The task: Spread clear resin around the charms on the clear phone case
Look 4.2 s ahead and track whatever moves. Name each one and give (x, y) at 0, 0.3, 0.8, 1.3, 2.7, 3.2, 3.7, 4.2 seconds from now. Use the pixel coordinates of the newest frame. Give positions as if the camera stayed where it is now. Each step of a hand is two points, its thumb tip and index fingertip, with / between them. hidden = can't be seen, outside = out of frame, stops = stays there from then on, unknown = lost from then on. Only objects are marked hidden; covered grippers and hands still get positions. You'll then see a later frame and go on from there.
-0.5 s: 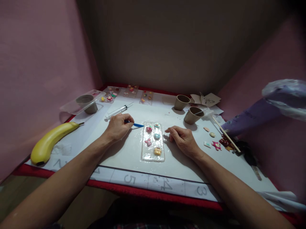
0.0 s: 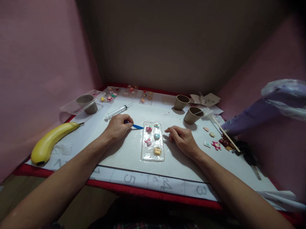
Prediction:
blue plastic spatula: (135, 126) (135, 127) (136, 128) (137, 131) (135, 142) (129, 143) (136, 129) (138, 124)
left hand: (132, 125)/(133, 126) (132, 125)/(133, 126) (133, 126)/(135, 128) (133, 130)/(136, 131) (131, 139)/(133, 141) (128, 139)/(127, 140) (136, 129)/(134, 129) (137, 123)/(136, 124)

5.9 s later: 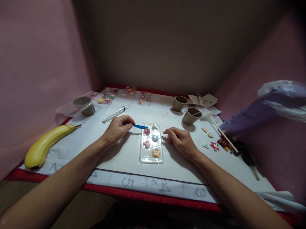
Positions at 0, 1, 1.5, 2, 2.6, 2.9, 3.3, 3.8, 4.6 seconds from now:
blue plastic spatula: (136, 126) (135, 127) (135, 124) (136, 125) (132, 119) (131, 116) (128, 112) (129, 112) (133, 115)
left hand: (133, 125)/(134, 125) (131, 125)/(132, 125) (130, 125)/(133, 124) (130, 126)/(133, 125) (126, 120)/(128, 120) (125, 118)/(126, 117) (124, 116)/(125, 112) (124, 112)/(125, 114) (128, 116)/(131, 112)
right hand: (168, 130)/(164, 136) (168, 130)/(164, 136) (168, 130)/(165, 136) (168, 130)/(164, 136) (168, 129)/(165, 136) (168, 128)/(165, 136) (173, 124)/(168, 132) (179, 120)/(171, 128) (183, 119)/(174, 125)

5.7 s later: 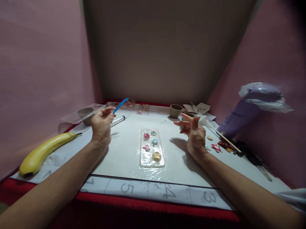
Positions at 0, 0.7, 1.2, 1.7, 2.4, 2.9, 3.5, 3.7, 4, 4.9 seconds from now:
blue plastic spatula: (118, 107) (130, 110) (137, 120) (139, 121) (141, 125) (139, 124) (137, 120) (136, 119) (134, 118) (123, 107)
left hand: (115, 113)/(112, 109) (130, 120)/(126, 114) (135, 124)/(132, 122) (135, 125)/(134, 124) (135, 128)/(135, 126) (134, 127)/(133, 126) (133, 124)/(132, 123) (132, 123)/(131, 122) (131, 121)/(130, 121) (120, 111)/(116, 112)
right hand: (197, 116)/(181, 114) (195, 117)/(184, 112) (190, 117)/(175, 117) (189, 118)/(174, 119) (184, 120)/(170, 123) (182, 123)/(167, 124) (182, 125)/(169, 124) (190, 121)/(178, 118) (207, 108)/(191, 107) (187, 118)/(180, 111)

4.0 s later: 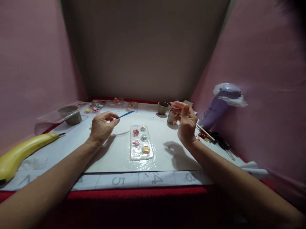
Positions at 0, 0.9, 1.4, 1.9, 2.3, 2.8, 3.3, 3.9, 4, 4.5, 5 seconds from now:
blue plastic spatula: (123, 115) (111, 105) (68, 83) (116, 88) (129, 100) (136, 102) (142, 104) (149, 110) (150, 111) (150, 111) (147, 109)
left hand: (120, 119)/(119, 118) (107, 108)/(104, 109) (66, 93)/(62, 98) (112, 94)/(109, 96) (124, 106)/(122, 105) (130, 109)/(129, 109) (137, 111)/(136, 111) (141, 114)/(141, 110) (142, 114)/(142, 111) (144, 115)/(144, 110) (143, 118)/(142, 109)
right hand: (187, 104)/(175, 104) (171, 114)/(165, 107) (171, 114)/(165, 109) (169, 115)/(163, 110) (163, 117)/(158, 112) (154, 122)/(149, 118) (144, 136)/(138, 120) (145, 137)/(138, 116) (146, 136)/(139, 116) (147, 135)/(141, 114) (145, 136)/(140, 115)

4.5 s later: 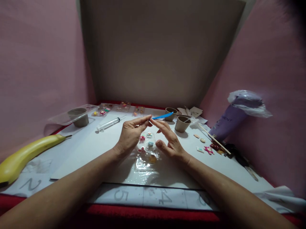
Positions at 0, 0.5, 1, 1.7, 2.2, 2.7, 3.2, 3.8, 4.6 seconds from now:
blue plastic spatula: (160, 117) (157, 114) (160, 116) (157, 120) (155, 123) (152, 129) (151, 132) stops
left hand: (153, 121)/(152, 115) (152, 124)/(150, 114) (155, 126)/(150, 115) (144, 122)/(141, 115) (138, 119)/(136, 113) (133, 118)/(132, 112) stops
right hand: (156, 144)/(150, 120) (153, 145)/(149, 121) (155, 144)/(148, 123) (159, 129)/(160, 126) (158, 130)/(157, 125) (161, 129)/(159, 130) (162, 128)/(159, 132) stops

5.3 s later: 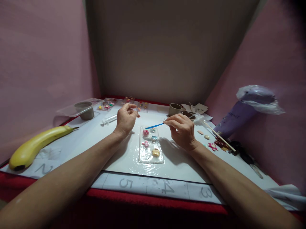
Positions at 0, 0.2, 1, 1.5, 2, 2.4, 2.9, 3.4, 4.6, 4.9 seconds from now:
right hand: (169, 121)/(164, 125) (169, 122)/(163, 125) (168, 121)/(165, 124) (169, 122)/(162, 125) (169, 123)/(162, 125) (167, 122)/(162, 125) (168, 122)/(163, 125) (168, 123)/(162, 125) (164, 130)/(161, 130) (163, 131)/(160, 129)

